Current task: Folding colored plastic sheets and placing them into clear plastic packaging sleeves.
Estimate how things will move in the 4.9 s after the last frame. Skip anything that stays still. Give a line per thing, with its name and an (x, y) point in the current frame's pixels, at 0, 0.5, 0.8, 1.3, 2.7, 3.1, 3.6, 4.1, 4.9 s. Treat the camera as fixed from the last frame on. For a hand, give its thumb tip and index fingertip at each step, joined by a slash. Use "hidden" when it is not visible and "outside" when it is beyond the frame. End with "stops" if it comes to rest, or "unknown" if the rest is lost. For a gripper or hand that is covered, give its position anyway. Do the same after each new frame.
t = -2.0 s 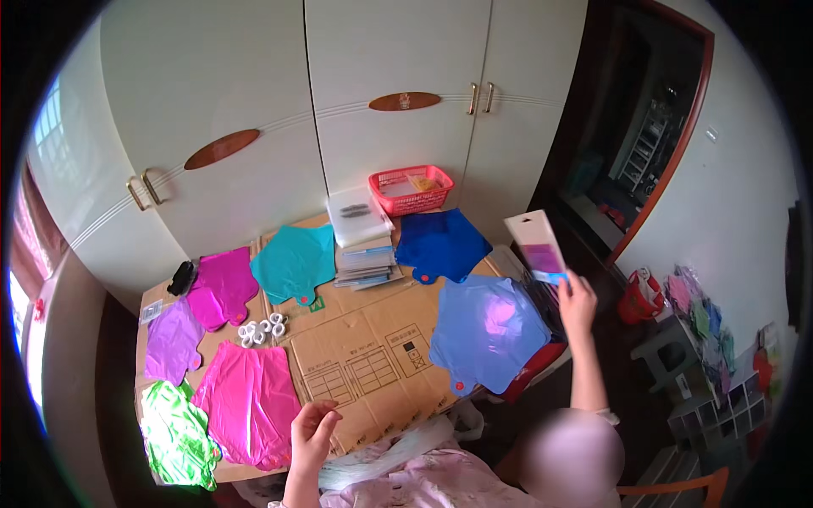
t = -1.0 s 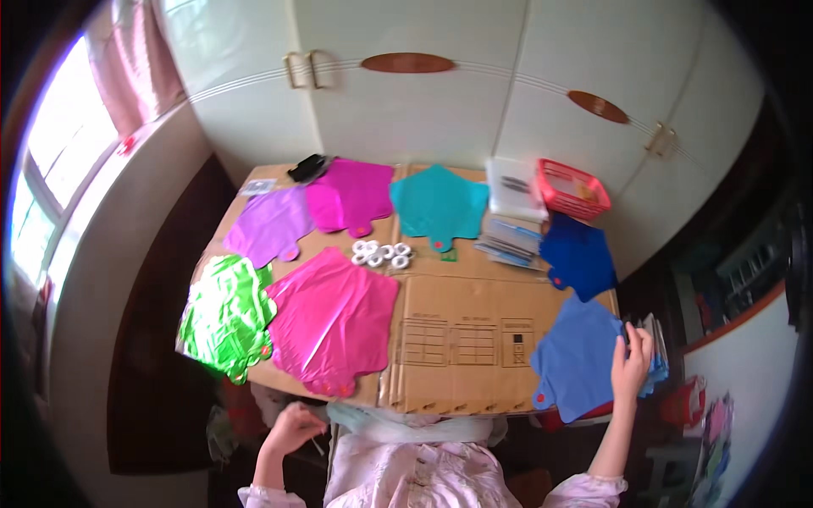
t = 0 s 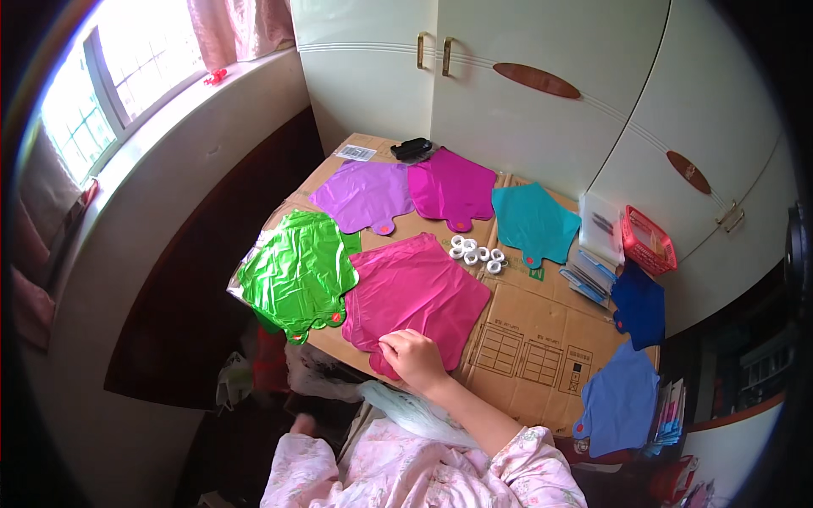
pink star-shaped foil sheet: (414, 298) (415, 297) (416, 295) (430, 292) (574, 358) (598, 340) stops
light blue star-shaped foil sheet: (620, 400) (620, 400) (620, 400) (620, 400) (620, 400) (626, 399) (608, 389) (634, 397) (733, 383)
left hand: (319, 435)/(319, 433) (298, 356)/(294, 352) (363, 356)/(372, 345) (374, 359)/(369, 350) (495, 380)/(522, 357) (555, 392)/(572, 377) (568, 397)/(579, 391) (569, 405)/(586, 401) (565, 409)/(590, 393)
right hand: (382, 345)/(384, 342) (390, 340)/(389, 334) (387, 343)/(387, 338) (464, 278)/(455, 274) (578, 405)/(589, 398) (591, 395)/(595, 398) (657, 414)/(654, 415) (585, 409)/(606, 397) (739, 388)/(747, 377)

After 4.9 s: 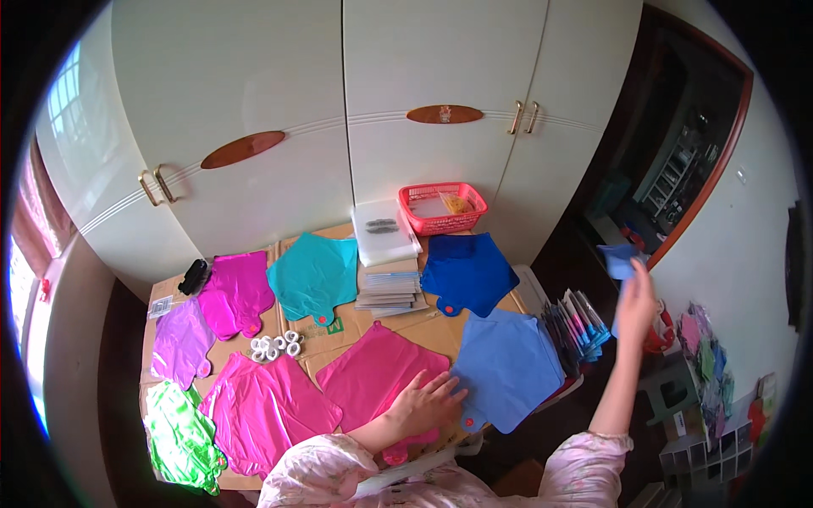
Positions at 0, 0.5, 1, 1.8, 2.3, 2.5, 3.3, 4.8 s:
light blue star-shaped foil sheet: (621, 279) (483, 269) (488, 279) (474, 272) (480, 271) (477, 270) (483, 265) (322, 271)
dark blue star-shaped foil sheet: (469, 272) (469, 272) (469, 272) (437, 285) (435, 267) (431, 277) (450, 289) hidden
left hand: (450, 414)/(463, 387) (319, 445)/(304, 406) (287, 448)/(282, 411) (274, 436)/(271, 402) (378, 322)/(384, 300) (400, 307)/(402, 290) (438, 301)/(445, 285) (302, 352)/(305, 339)
right hand: (634, 276)/(637, 259) (478, 275)/(476, 268) (458, 297)/(460, 301) (443, 296)/(444, 291) (434, 290)/(437, 286) (435, 291)/(435, 286) (455, 274)/(456, 273) (302, 320)/(307, 316)

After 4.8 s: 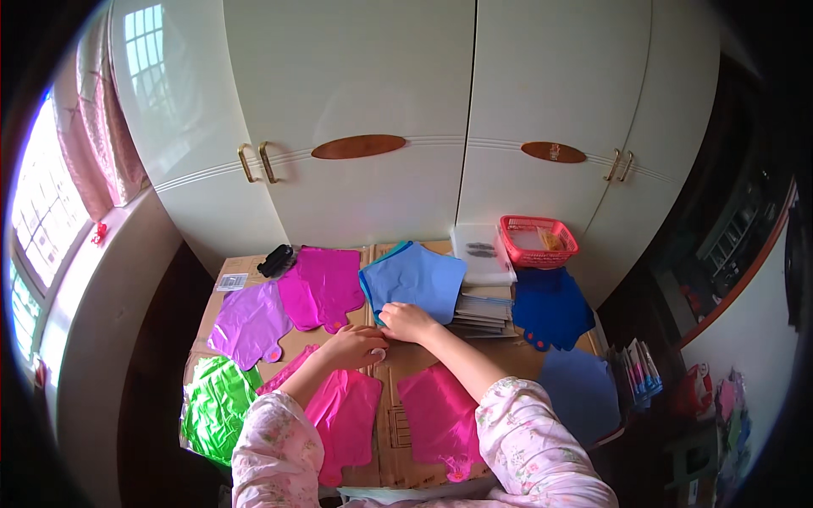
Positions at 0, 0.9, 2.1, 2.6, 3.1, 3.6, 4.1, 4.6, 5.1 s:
light blue star-shaped foil sheet: (417, 282) (432, 268) (332, 283) (330, 281) (329, 280) (346, 263) (372, 171) (314, 234) (259, 303)
dark blue star-shaped foil sheet: hidden hidden (285, 295) hidden hidden hidden hidden hidden (215, 323)
teal star-shaped foil sheet: (371, 279) (394, 294) hidden hidden hidden hidden (392, 257) hidden hidden
magenta star-shaped foil sheet: (321, 287) (321, 287) (321, 287) (310, 317) (309, 319) (314, 297) (374, 216) (387, 198) hidden
left hand: (381, 358)/(386, 345) (383, 321)/(382, 315) (301, 328)/(300, 328) (301, 327)/(302, 318) (301, 328)/(305, 318) (309, 326)/(308, 319) (313, 329)/(316, 315) (317, 324)/(318, 310) (252, 372)/(241, 346)
right hand: (385, 326)/(390, 323) (407, 283)/(410, 286) (313, 325)/(317, 325) (314, 319)/(315, 314) (313, 318)/(318, 313) (325, 279)/(328, 281) (409, 170)/(407, 174) (366, 166)/(366, 164) (252, 344)/(253, 343)

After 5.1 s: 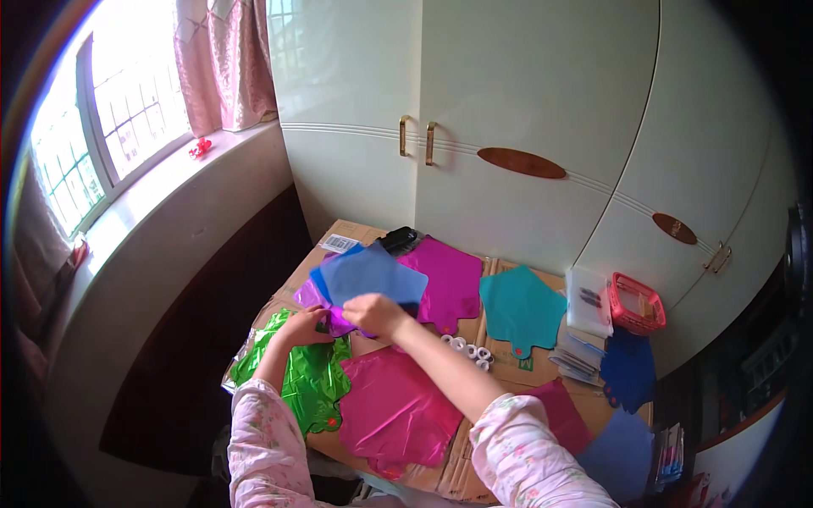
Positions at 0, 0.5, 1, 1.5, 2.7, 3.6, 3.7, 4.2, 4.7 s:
light blue star-shaped foil sheet: (373, 278) (364, 287) (365, 287) hidden (312, 370) (317, 369) (315, 369) hidden hidden
dark blue star-shaped foil sheet: (319, 282) (313, 289) (312, 293) hidden (260, 380) (260, 386) (258, 386) hidden hidden
lilac star-shaped foil sheet: (309, 296) (309, 296) (339, 320) (401, 232) hidden hidden hidden hidden hidden
green star-shaped foil sheet: (302, 371) (302, 371) (302, 371) (302, 371) (302, 371) (231, 386) (232, 384) (340, 312) (604, 321)
left hand: (332, 341)/(327, 311) (332, 343)/(319, 307) (329, 329)/(328, 315) (336, 323)/(325, 301) (273, 390)/(267, 366) (285, 429)/(286, 422) (285, 424)/(281, 414) (288, 413)/(268, 392) (397, 434)/(387, 397)
right hand: (350, 315)/(352, 314) (345, 333)/(348, 330) (346, 318)/(350, 316) (430, 235)/(432, 245) (309, 435)/(312, 425) (295, 419)/(297, 410) (295, 417)/(297, 408) (400, 298)/(397, 292) (608, 391)/(614, 377)

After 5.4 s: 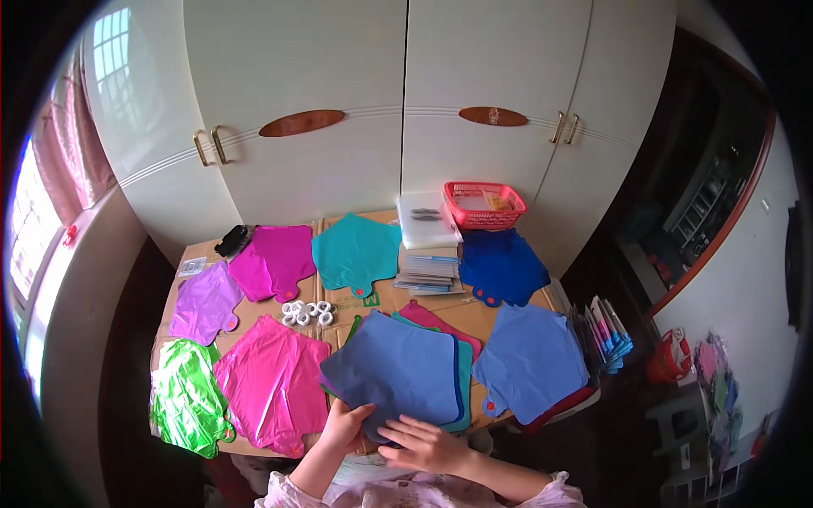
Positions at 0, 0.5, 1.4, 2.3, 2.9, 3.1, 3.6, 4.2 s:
light blue star-shaped foil sheet: (394, 371) (405, 362) (401, 371) (378, 396) (396, 411) (398, 408) (400, 402) (392, 405)
left hand: (371, 402)/(369, 386) (378, 400)/(378, 385) (396, 474)/(402, 463) (405, 453)/(426, 454) (416, 467)/(417, 479) (416, 467)/(431, 475) (409, 459)/(429, 469) (414, 457)/(419, 468)
right hand: (391, 462)/(386, 442) (430, 424)/(445, 382) (424, 350)/(433, 320) (367, 335)/(374, 317) (358, 339)/(361, 342) (379, 337)/(381, 338) (405, 338)/(408, 326) (372, 347)/(362, 336)

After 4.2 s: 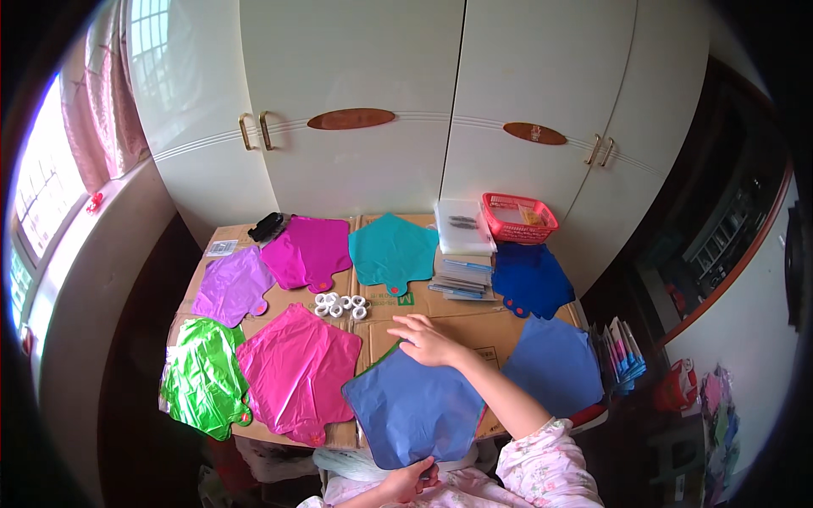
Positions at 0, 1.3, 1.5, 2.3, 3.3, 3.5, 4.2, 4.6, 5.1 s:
light blue star-shaped foil sheet: (414, 404) (411, 404) (413, 405) (438, 385) (424, 398) (421, 399) (424, 399) (427, 395) (419, 364)
left hand: (428, 458)/(431, 469) (423, 455)/(446, 468) (413, 447)/(442, 463) (393, 450)/(391, 434) (432, 452)/(442, 459) (430, 448)/(446, 458) (422, 440)/(448, 458) (430, 444)/(440, 456) (429, 413)/(437, 421)
right hand: (401, 345)/(392, 333) (402, 332)/(413, 338) (400, 333)/(409, 341) (446, 313)/(443, 313) (423, 328)/(425, 336) (416, 326)/(425, 333) (415, 329)/(424, 333) (420, 327)/(424, 330) (413, 304)/(419, 300)

